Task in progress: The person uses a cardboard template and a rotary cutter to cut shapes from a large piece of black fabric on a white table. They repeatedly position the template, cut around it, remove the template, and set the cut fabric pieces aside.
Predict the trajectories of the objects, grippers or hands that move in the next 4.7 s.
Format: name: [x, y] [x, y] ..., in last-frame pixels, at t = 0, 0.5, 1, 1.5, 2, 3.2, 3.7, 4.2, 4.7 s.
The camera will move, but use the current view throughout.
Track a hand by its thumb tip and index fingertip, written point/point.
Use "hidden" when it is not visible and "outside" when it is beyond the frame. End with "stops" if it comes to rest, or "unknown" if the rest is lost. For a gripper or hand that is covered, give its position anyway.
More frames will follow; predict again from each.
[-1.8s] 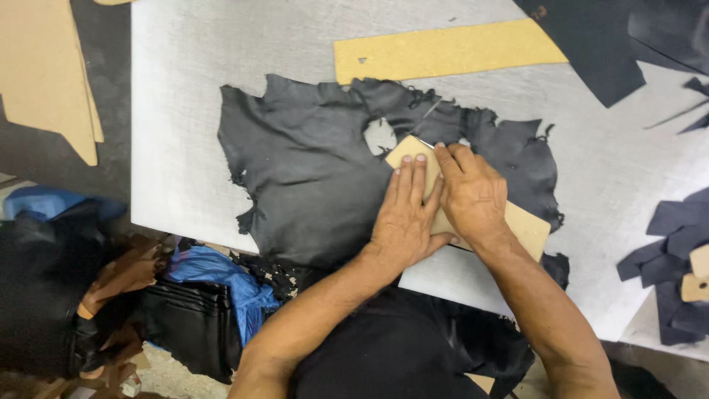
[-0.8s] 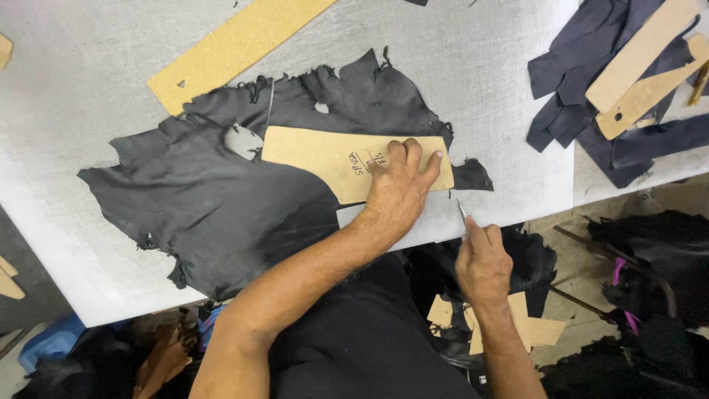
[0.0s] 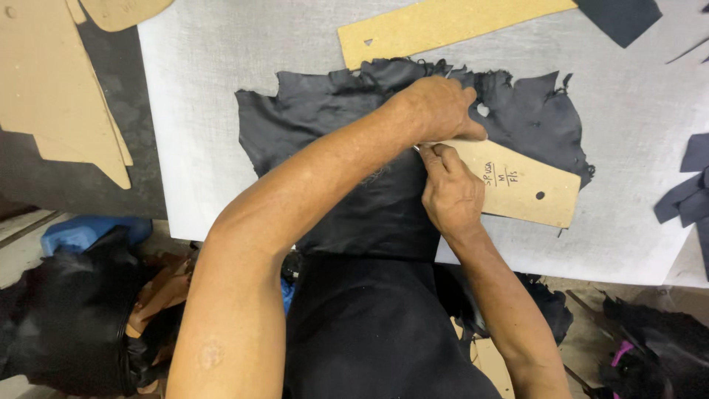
metal cutting knife: [422, 147] [459, 218] [460, 205] [531, 241] hidden [600, 232] outside [547, 157] [552, 304]
cardboard template with handwriting: [504, 181] [500, 175] [482, 169] [482, 188] [619, 381] hidden hidden hidden hidden
small ragged black leather hide: [343, 155] [343, 155] [343, 155] [343, 155] [343, 155] [343, 155] [343, 155] [375, 165] [356, 167]
black leather cutout with a tan mark: [620, 16] [620, 16] [620, 16] [620, 16] outside [591, 191] outside hidden hidden
curved black leather cutout: hidden hidden hidden hidden [482, 160] [511, 183] outside hidden hidden
ragged black leather offcut: hidden hidden hidden hidden [594, 112] [594, 112] [594, 112] [550, 116] hidden
left hand: [454, 138]/[466, 129] [445, 135]/[464, 137] [445, 172]/[478, 136] [447, 195]/[482, 148] outside [459, 161]/[467, 150] outside [408, 99]/[405, 72] [314, 124]/[308, 91]
right hand: [434, 163]/[424, 146] [465, 241]/[463, 222] [492, 225]/[474, 204] [519, 242]/[553, 217] [560, 360]/[558, 360] [581, 205]/[595, 210] outside [546, 156]/[563, 150] [548, 299]/[547, 292]

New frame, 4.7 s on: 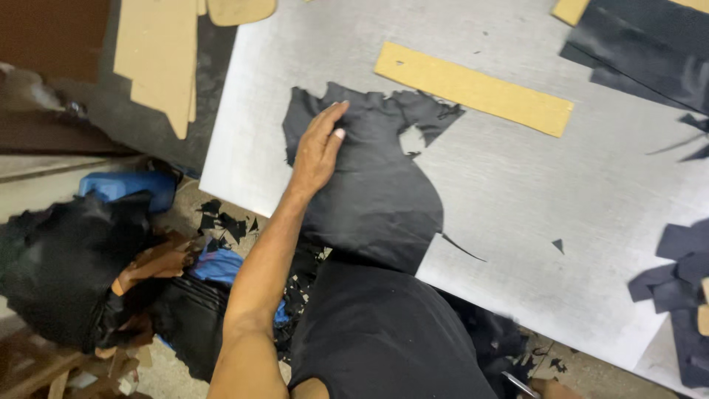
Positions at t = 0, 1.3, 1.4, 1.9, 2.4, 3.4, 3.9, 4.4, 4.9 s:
metal cutting knife: [521, 385] hidden hidden hidden [705, 188] [553, 243] [558, 241] [567, 245] [564, 236]
large black leather hide: hidden [411, 238] [435, 259] [408, 241] [482, 161] [433, 152] [437, 133] [436, 129] [459, 141]
left hand: [341, 133]/[344, 104] [258, 241]/[268, 234] [274, 257]/[278, 250] [217, 184]/[219, 182] [405, 73]/[409, 51] [252, 48]/[246, 43] [419, 161]/[413, 106] [501, 261]/[551, 230] [564, 148]/[599, 108]
right hand: [518, 377]/[519, 371] [554, 251]/[556, 247] [585, 274]/[589, 273] [578, 277]/[570, 283] [688, 200]/outside [541, 239]/[551, 251] [550, 230]/[555, 242] [559, 231]/[562, 242] [558, 228]/[561, 240]

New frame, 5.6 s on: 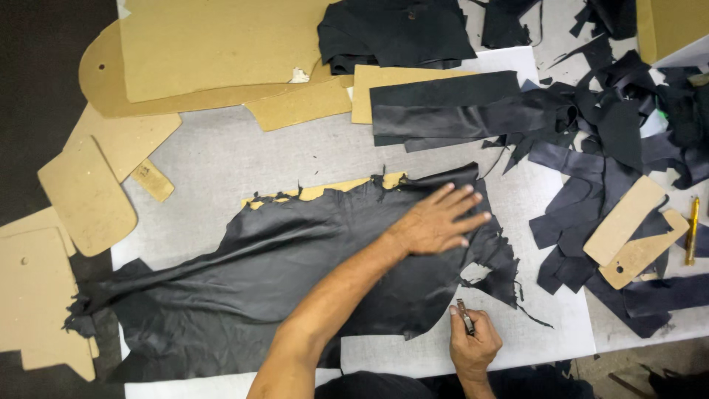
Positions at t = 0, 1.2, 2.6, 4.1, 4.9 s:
metal cutting knife: [466, 318] [462, 336] [380, 394] [482, 192] [486, 276]
large black leather hide: [310, 272] [340, 304] [302, 321] [302, 321] [385, 285]
glossy black leather panel: [460, 120] [419, 160] [299, 374] [326, 214] [322, 233]
left hand: [470, 244]/[491, 215] [323, 176]/[335, 175] [204, 378]/[195, 369] [199, 204]/[196, 201] [316, 217]/[301, 209]
right hand: [453, 309]/[462, 315] [453, 327]/[460, 337] outside [453, 201]/[459, 196] [527, 279]/[538, 280]

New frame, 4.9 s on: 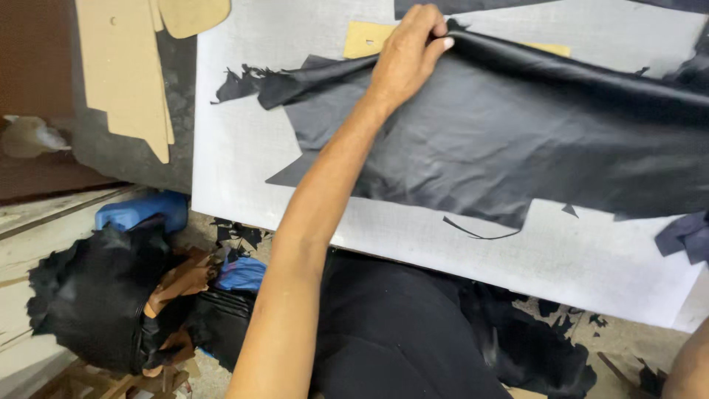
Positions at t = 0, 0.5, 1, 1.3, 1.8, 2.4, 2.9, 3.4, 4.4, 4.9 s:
metal cutting knife: [612, 169] [576, 216] [550, 227] [549, 225] [524, 245] [578, 265] [560, 254] [654, 284] [620, 241] [620, 241]
large black leather hide: [510, 133] [522, 121] [530, 118] [514, 115] [507, 136] [544, 133] [521, 146] [534, 153] [509, 136] [509, 134]
left hand: [445, 46]/[434, 28] [445, 192]/[442, 139] [322, 163]/[309, 163] [311, 162]/[300, 165] [362, 172]/[343, 142] [556, 246]/[575, 192] [387, 144]/[384, 96] [314, 65]/[307, 53] [312, 46]/[313, 27] [379, 156]/[368, 103]
right hand: [645, 197]/[658, 201] [563, 220]/[579, 225] [537, 229]/[548, 234] [536, 234]/[544, 237] [511, 249]/[518, 252] [543, 260]/[545, 260] [541, 244]/[544, 247] [620, 274]/[649, 274] [450, 145]/[462, 97] [456, 137]/[468, 90]

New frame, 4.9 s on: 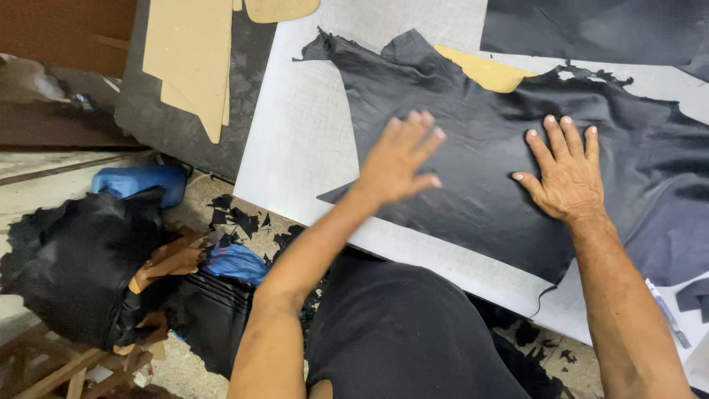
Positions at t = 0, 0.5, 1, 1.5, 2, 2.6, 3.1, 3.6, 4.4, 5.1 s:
large black leather hide: [554, 177] [555, 161] [535, 158] [535, 158] [535, 158] [535, 158] [575, 170] [566, 167] [557, 144] [555, 155]
long yellow cardboard strip: [487, 71] [468, 59] outside [590, 4] stops
pointed cardboard template with a hole: [188, 44] [188, 44] [188, 44] [173, 29] [151, 18] [497, 224] [522, 236] [502, 224] [495, 205] [450, 172]
left hand: [436, 180]/[436, 127] [376, 108]/[354, 57] [361, 120]/[340, 72] [228, 98]/[183, 70] [160, 69]/[155, 50] [410, 216]/[433, 191] [394, 138]/[400, 76] [387, 59]/[393, 25] [411, 175]/[429, 156] [356, 39]/[373, 41]
right hand: [512, 174]/[530, 132] [491, 75]/[488, 49] outside [414, 247]/[413, 237] [425, 247]/[428, 238] [532, 274]/[538, 255] [536, 293]/[540, 282] [533, 283]/[532, 277] [530, 251]/[540, 248] [480, 220]/[493, 231]

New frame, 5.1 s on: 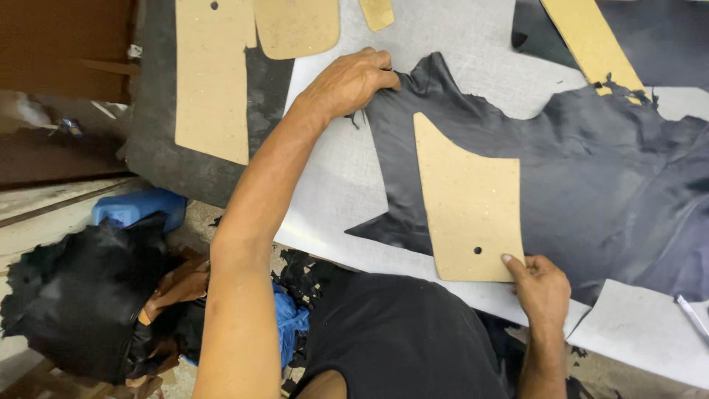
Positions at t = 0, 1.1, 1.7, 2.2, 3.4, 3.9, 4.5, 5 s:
metal cutting knife: [695, 317] [695, 317] [695, 317] [695, 317] [695, 317] [695, 317] [679, 288] [426, 78]
pointed cardboard template with a hole: [471, 211] [434, 175] [428, 165] [422, 158] [427, 189] [419, 193] [448, 181] [449, 180]
left hand: [377, 86]/[394, 87] [391, 252]/[392, 227] [390, 240]/[388, 218] [390, 223]/[385, 199] [415, 199]/[398, 112] [414, 209]/[398, 117] [429, 182]/[421, 99] [436, 189]/[421, 102]
right hand: [505, 258]/[516, 267] [456, 233]/[468, 244] [452, 243]/[458, 226] [463, 213]/[468, 192] [457, 140]/[460, 123] [536, 281]/[548, 264] [681, 285]/[694, 269] [460, 84]/[437, 72]

